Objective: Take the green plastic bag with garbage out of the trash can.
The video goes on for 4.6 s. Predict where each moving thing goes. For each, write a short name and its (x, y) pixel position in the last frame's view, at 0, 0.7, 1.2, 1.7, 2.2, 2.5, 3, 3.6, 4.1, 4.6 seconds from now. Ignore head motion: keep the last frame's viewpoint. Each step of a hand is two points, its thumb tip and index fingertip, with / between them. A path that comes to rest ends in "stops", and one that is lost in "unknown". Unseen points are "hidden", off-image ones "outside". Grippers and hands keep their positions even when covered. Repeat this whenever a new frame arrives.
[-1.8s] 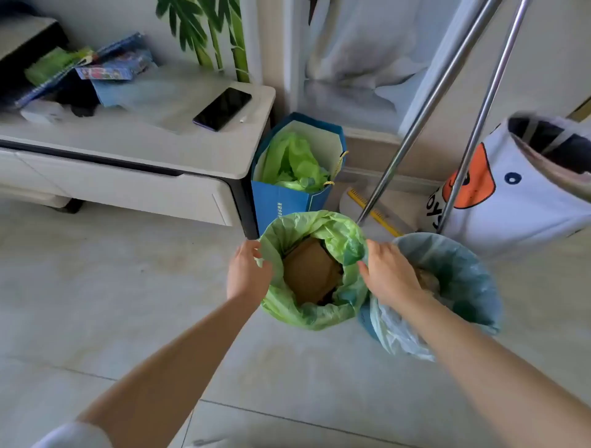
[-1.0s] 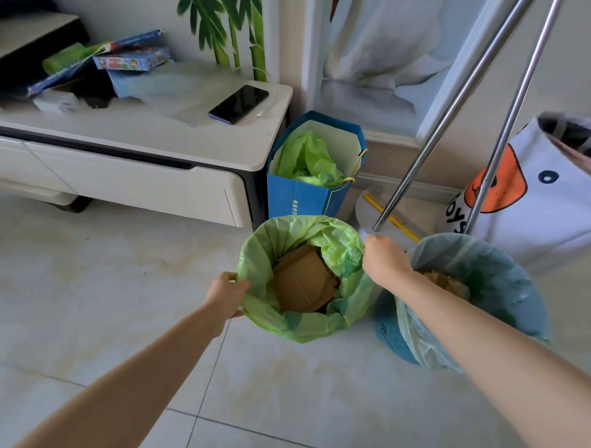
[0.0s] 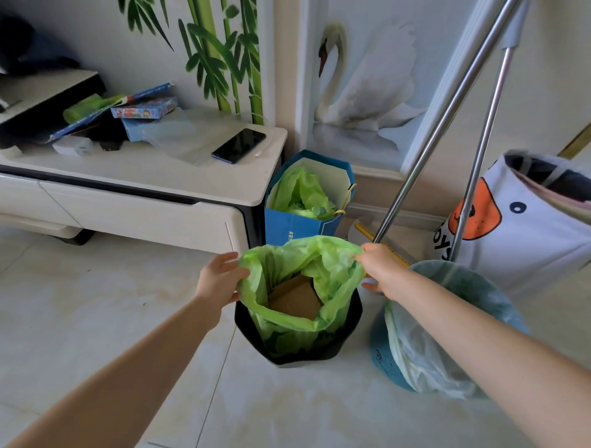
green lime-print plastic garbage bag: (300, 291) (302, 300) (299, 276) (309, 247) (306, 317) (305, 395) (299, 405) (272, 387) (297, 382) (297, 382)
left hand: (247, 273)/(240, 256) (239, 294)/(238, 291) (231, 232)/(234, 238) (161, 145)/(178, 155) outside (4, 299)/(24, 302) (172, 396)/(175, 399) (162, 356)/(175, 350) (247, 354)/(257, 349) (396, 314)/(390, 321)
right hand: (363, 259)/(354, 259) (384, 297)/(381, 290) (393, 237)/(367, 227) (503, 145)/(484, 162) outside outside outside (407, 411)/(428, 432) (453, 401)/(444, 407) (538, 376)/(539, 386)

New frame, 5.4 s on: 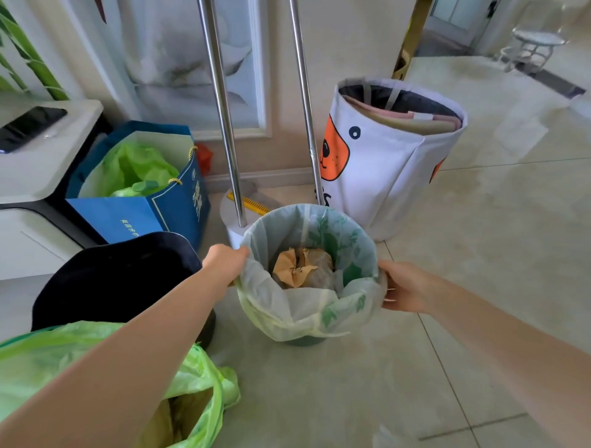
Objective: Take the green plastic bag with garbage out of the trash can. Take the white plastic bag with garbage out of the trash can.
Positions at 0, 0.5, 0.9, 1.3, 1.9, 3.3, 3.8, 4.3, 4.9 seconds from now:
white flower-print plastic garbage bag: (310, 272) (310, 267) (313, 272) (312, 256) (317, 233) (405, 335) hidden outside outside
left hand: (245, 247)/(237, 258) (245, 225)/(241, 223) (221, 226)/(223, 233) (202, 203)/(219, 193) (174, 145)/(187, 136) outside unknown
right hand: (367, 269)/(363, 274) (376, 244)/(375, 243) (399, 270)/(394, 265) (411, 216)/(400, 200) (470, 159)/(467, 140) unknown

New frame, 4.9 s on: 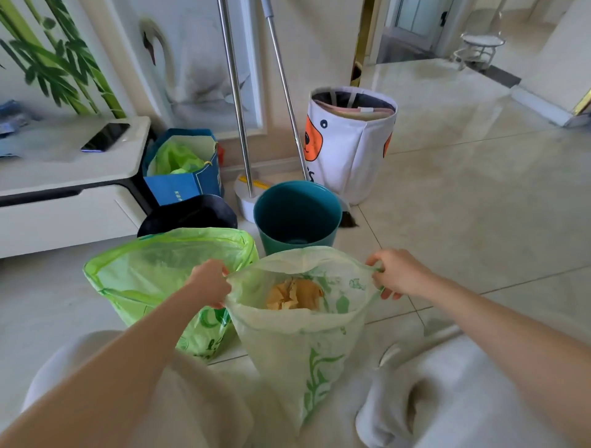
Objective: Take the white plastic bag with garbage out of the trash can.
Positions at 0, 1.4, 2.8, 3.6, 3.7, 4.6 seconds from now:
white flower-print plastic garbage bag: (300, 328) (307, 333) (338, 337) (337, 334) (335, 336) (317, 321)
left hand: (224, 289)/(226, 278) (254, 201)/(258, 207) (347, 266)/(337, 256) (320, 256)/(322, 260) (322, 258)/(326, 262) (298, 245)/(298, 249)
right hand: (378, 277)/(368, 266) (363, 176)/(362, 179) (321, 199)/(313, 196) (334, 183)/(334, 177) (333, 182)/(335, 175) (350, 175)/(339, 163)

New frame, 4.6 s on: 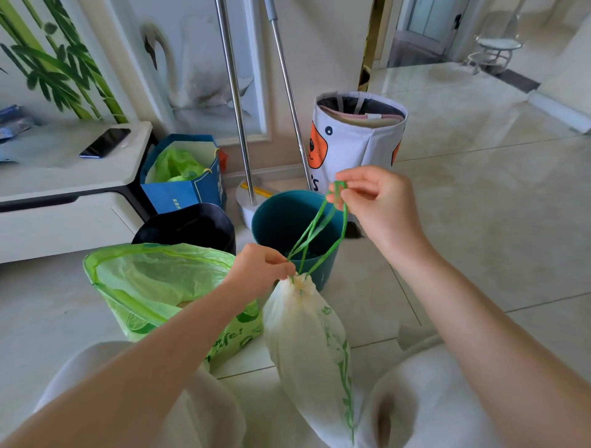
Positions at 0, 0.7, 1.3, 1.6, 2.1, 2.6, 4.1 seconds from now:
white flower-print plastic garbage bag: (309, 356) (311, 364) (308, 363) (307, 365) (307, 370) stops
left hand: (293, 266)/(293, 270) (299, 291)/(310, 294) (303, 280)/(306, 293) (292, 273)/(300, 279) (289, 292)/(298, 290) (285, 294)/(288, 290) (280, 292)/(284, 284)
right hand: (350, 193)/(338, 180) (319, 193)/(310, 185) (303, 272)/(302, 264) (314, 284)/(313, 299) (293, 297)/(287, 294) (289, 294)/(285, 293) (294, 280)/(295, 279)

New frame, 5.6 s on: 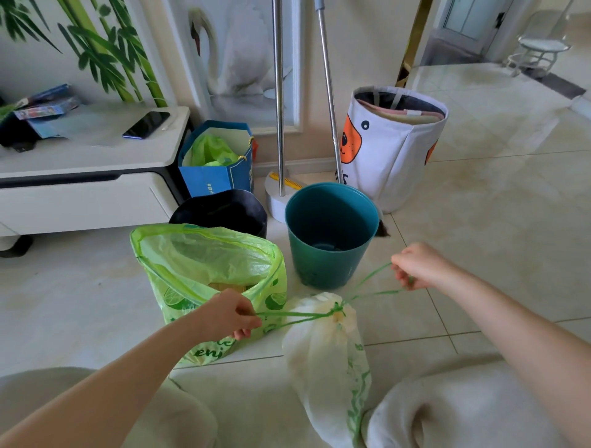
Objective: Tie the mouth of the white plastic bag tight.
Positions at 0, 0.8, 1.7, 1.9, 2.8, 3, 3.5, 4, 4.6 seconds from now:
green lime-print plastic garbage bag: (208, 282) (201, 283) (196, 278) (189, 284) (188, 325) (186, 325) (162, 321) (177, 341) (207, 328)
white flower-print plastic garbage bag: (328, 365) (315, 344) stops
left hand: (259, 322)/(251, 330) (145, 254)/(134, 270) (195, 298)/(205, 299) (168, 278)/(179, 282) (132, 299)/(126, 304) (133, 295)/(134, 290) (116, 216)/(109, 204) (165, 226)/(170, 205) (212, 264)/(217, 227)
right hand: (399, 263)/(397, 272) (269, 248)/(287, 254) (212, 239)/(215, 236) (231, 234)/(222, 240) (244, 251)/(260, 267) (237, 249)/(235, 250) (210, 171)/(195, 174) (193, 211)/(190, 212) (213, 203)/(208, 213)

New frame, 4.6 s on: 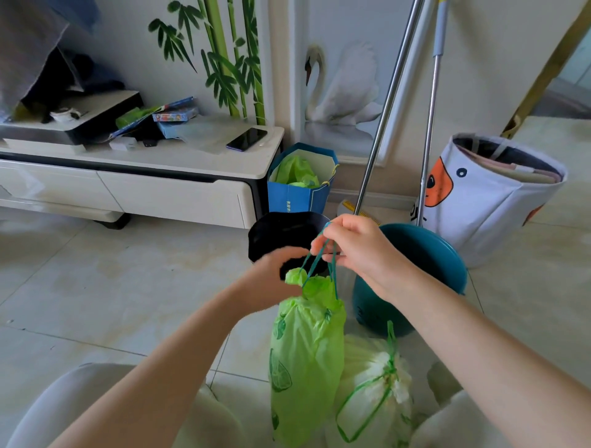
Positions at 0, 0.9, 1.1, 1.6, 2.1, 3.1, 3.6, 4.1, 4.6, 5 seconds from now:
green lime-print plastic garbage bag: (307, 360) (311, 356) (308, 362) (315, 367) (304, 355) (322, 389) (313, 389) (309, 393) (309, 393) (304, 390)
left hand: (301, 288)/(311, 253) (319, 287)/(300, 299) (320, 312)/(305, 294) (317, 298)/(307, 277) (315, 288)/(315, 284) (332, 315)/(339, 311) (343, 307)/(333, 312) (322, 300)/(322, 315) (326, 301)/(325, 312) (310, 316)/(317, 314)
right hand: (323, 232)/(318, 241) (332, 223)/(331, 233) (333, 221)/(328, 224) (318, 229)/(304, 217) (323, 227)/(310, 220) (346, 215)/(337, 220) (342, 230)/(337, 224) (332, 298)/(338, 317) (319, 322)/(315, 313) (315, 322)/(313, 318)

